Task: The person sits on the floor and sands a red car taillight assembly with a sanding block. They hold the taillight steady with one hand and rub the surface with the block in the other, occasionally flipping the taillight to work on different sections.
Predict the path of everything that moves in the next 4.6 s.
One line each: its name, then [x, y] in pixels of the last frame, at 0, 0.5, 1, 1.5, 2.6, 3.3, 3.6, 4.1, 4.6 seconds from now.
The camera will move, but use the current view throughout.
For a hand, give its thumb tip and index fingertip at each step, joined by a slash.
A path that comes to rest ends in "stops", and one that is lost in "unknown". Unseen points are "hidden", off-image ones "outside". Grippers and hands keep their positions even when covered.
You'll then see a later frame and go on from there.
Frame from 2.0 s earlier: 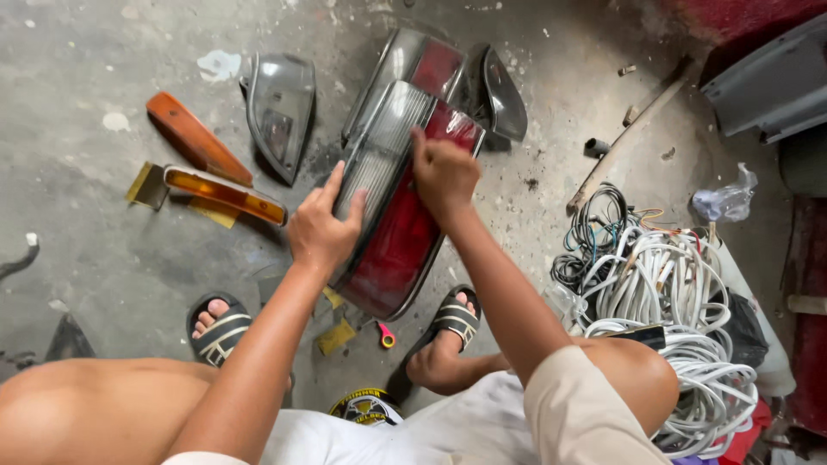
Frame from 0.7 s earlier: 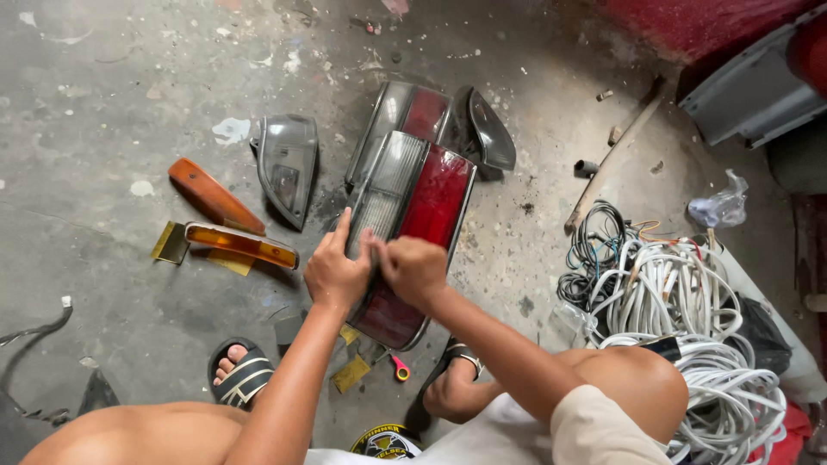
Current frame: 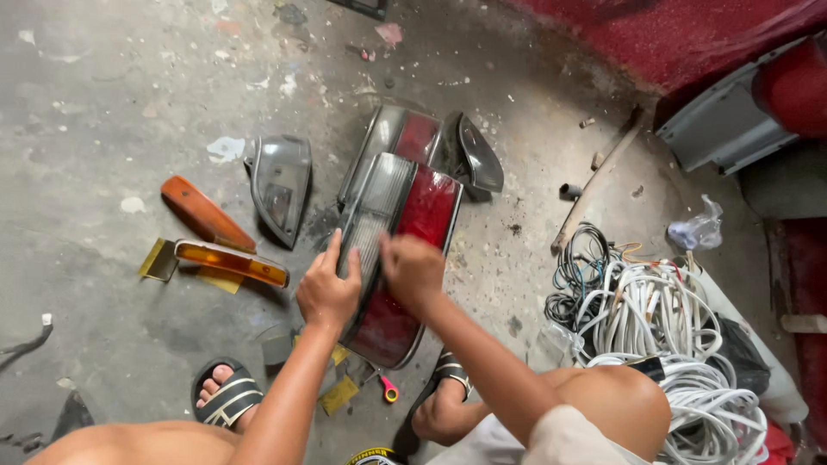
left hand: [356, 253]/[338, 231] [376, 259]/[346, 231] [384, 262]/[348, 228] [384, 262]/[348, 228] [378, 258]/[350, 227] [369, 251]/[348, 229] [387, 262]/[349, 226] stops
right hand: [376, 244]/[389, 264] [382, 250]/[397, 268] [400, 215]/[413, 231] [420, 162]/[431, 192] [382, 245]/[395, 257] [377, 247]/[391, 262] [418, 184]/[432, 204] [388, 230]/[404, 247] [398, 204]/[410, 222]

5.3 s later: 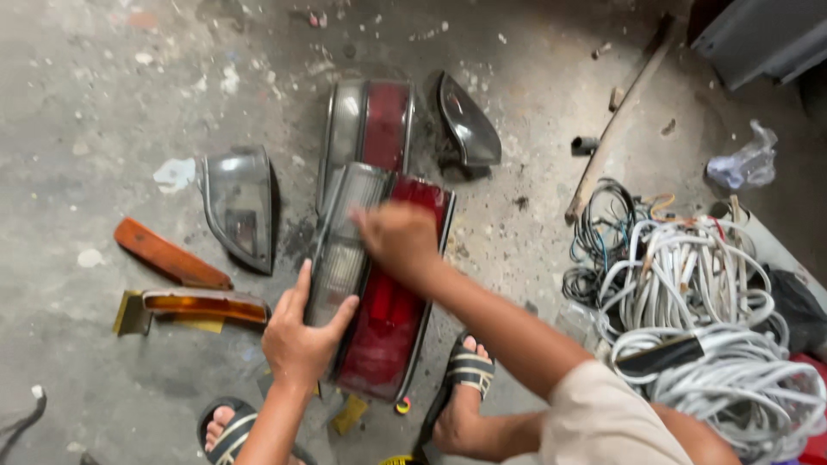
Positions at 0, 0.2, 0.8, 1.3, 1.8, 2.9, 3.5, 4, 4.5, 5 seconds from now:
dark sanding block: hidden hidden [411, 241] [415, 216] [418, 226] hidden hidden hidden hidden hidden
left hand: [355, 305]/[309, 265] [352, 293]/[306, 253] [358, 301]/[313, 260] [359, 296]/[312, 259] [358, 297]/[308, 260] [353, 291]/[309, 259] [350, 281]/[314, 257] [333, 282]/[312, 258] [327, 282]/[312, 257] [326, 281]/[312, 257]
right hand: [357, 212]/[382, 228] [392, 115]/[408, 158] [386, 204]/[411, 221] [402, 169]/[420, 191] [409, 175]/[427, 208] [350, 315]/[379, 330] [366, 210]/[390, 229] [341, 293]/[362, 316] [340, 300]/[361, 317] [353, 268]/[376, 289]

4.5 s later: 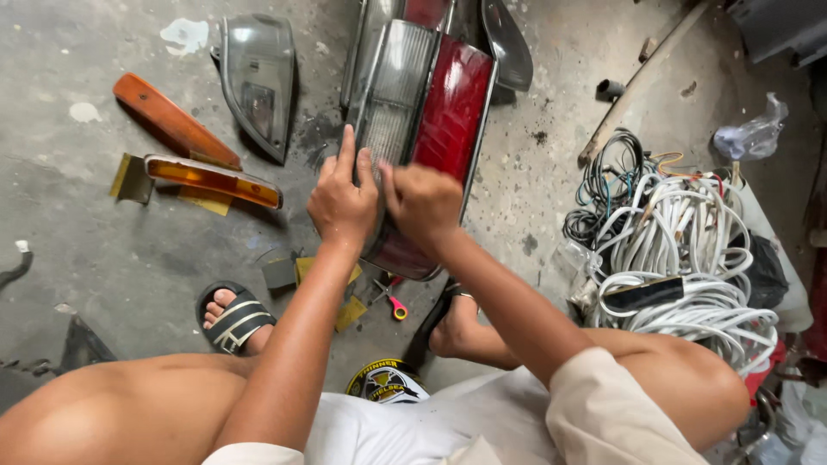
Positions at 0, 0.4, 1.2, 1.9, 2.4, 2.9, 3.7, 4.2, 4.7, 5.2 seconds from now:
red and clear car taillight: [417, 151] [419, 150] [410, 159] [419, 200] [410, 184] [411, 165] [413, 158] stops
dark sanding block: hidden hidden [459, 84] [439, 202] [434, 203] [445, 163] [411, 220] [408, 228] stops
left hand: [366, 154]/[352, 128] [365, 154]/[352, 127] [365, 150]/[350, 122] [431, 213]/[422, 227] [399, 222]/[368, 179] [385, 197]/[350, 157] [381, 196]/[349, 152] stops
right hand: [380, 173]/[398, 196] [397, 142]/[416, 169] outside/[468, 53] [424, 188]/[424, 176] [415, 203]/[423, 197] [413, 168]/[441, 169] [396, 231]/[416, 228] [390, 237]/[416, 236] [393, 240]/[419, 242] [390, 236]/[423, 238]

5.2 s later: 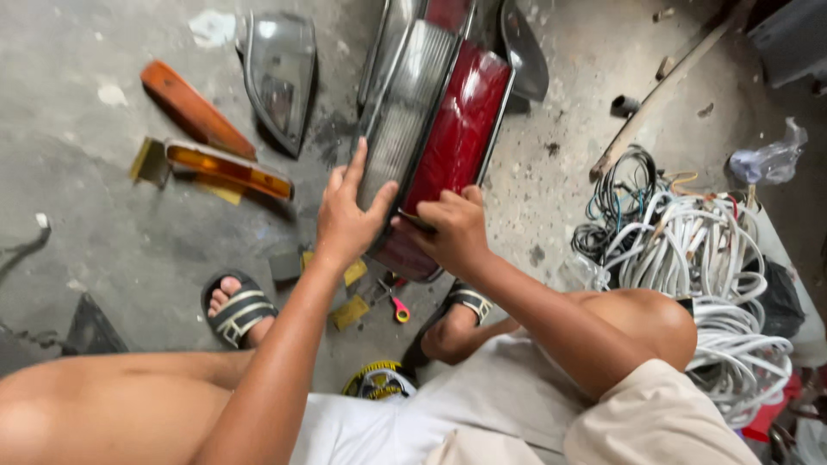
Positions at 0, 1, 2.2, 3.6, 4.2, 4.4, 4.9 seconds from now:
red and clear car taillight: [430, 152] [430, 151] [427, 155] [429, 156] [427, 166] stops
dark sanding block: [417, 222] [426, 218] [443, 172] [449, 166] [511, 161] [505, 172] [469, 185]
left hand: [393, 187]/[364, 142] [392, 187]/[363, 141] [395, 190]/[365, 143] [393, 186]/[364, 139] [431, 153]/[359, 141] [420, 180]/[356, 145] [403, 251]/[318, 164]
right hand: [398, 228]/[431, 232] [409, 225]/[428, 219] [418, 171]/[447, 187] [418, 162]/[449, 183] [493, 142]/[514, 180] [485, 158]/[507, 190] [449, 185]/[461, 194]

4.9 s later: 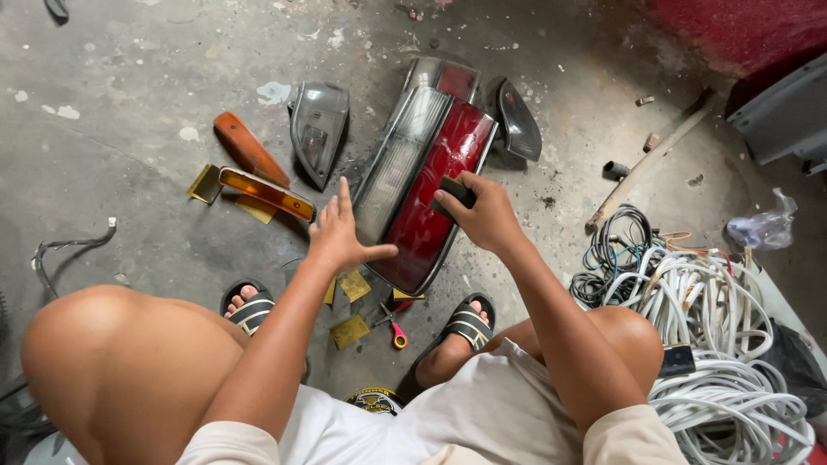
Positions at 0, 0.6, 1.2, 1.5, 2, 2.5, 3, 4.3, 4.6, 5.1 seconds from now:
dark sanding block: [455, 196] [452, 205] [430, 205] [427, 209] [426, 213] [433, 203] [426, 213] [454, 169] [457, 156] [437, 183]
left hand: [400, 252]/[339, 179] [367, 217]/[367, 205] [413, 196]/[419, 197] [410, 198]/[414, 197] [412, 196]/[411, 191] [417, 218]/[413, 208] [408, 203]/[407, 198] [392, 214]/[373, 169] stops
right hand: [439, 195]/[449, 204] [441, 191]/[444, 197] [431, 186]/[423, 192] [435, 190]/[421, 192] [425, 207]/[417, 197] [437, 197]/[431, 189] [431, 206]/[425, 199] [431, 164]/[455, 170] [434, 152]/[454, 154] [417, 179]/[439, 186]

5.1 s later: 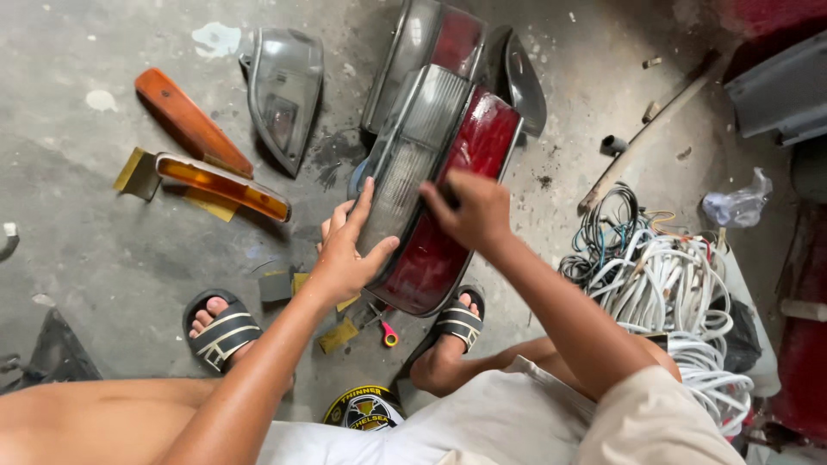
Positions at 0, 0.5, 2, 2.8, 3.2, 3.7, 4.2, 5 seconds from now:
red and clear car taillight: [437, 190] [435, 189] [435, 191] [432, 190] [431, 191] [432, 191] [430, 195] [444, 210]
dark sanding block: [450, 196] [460, 167] [439, 220] [455, 193] [462, 174] [432, 251] [443, 303] [593, 292]
left hand: [393, 242]/[370, 182] [396, 239]/[370, 180] [397, 239]/[371, 181] [397, 240]/[371, 181] [397, 240]/[371, 181] [395, 235]/[374, 173] [395, 232]/[371, 172] [466, 231]/[434, 176]
right hand: [425, 190]/[451, 200] [436, 155]/[455, 161] [417, 208]/[441, 222] [431, 182]/[454, 195] [435, 162]/[459, 175] [409, 242]/[434, 250] [413, 293]/[442, 300] [602, 256]/[581, 285]

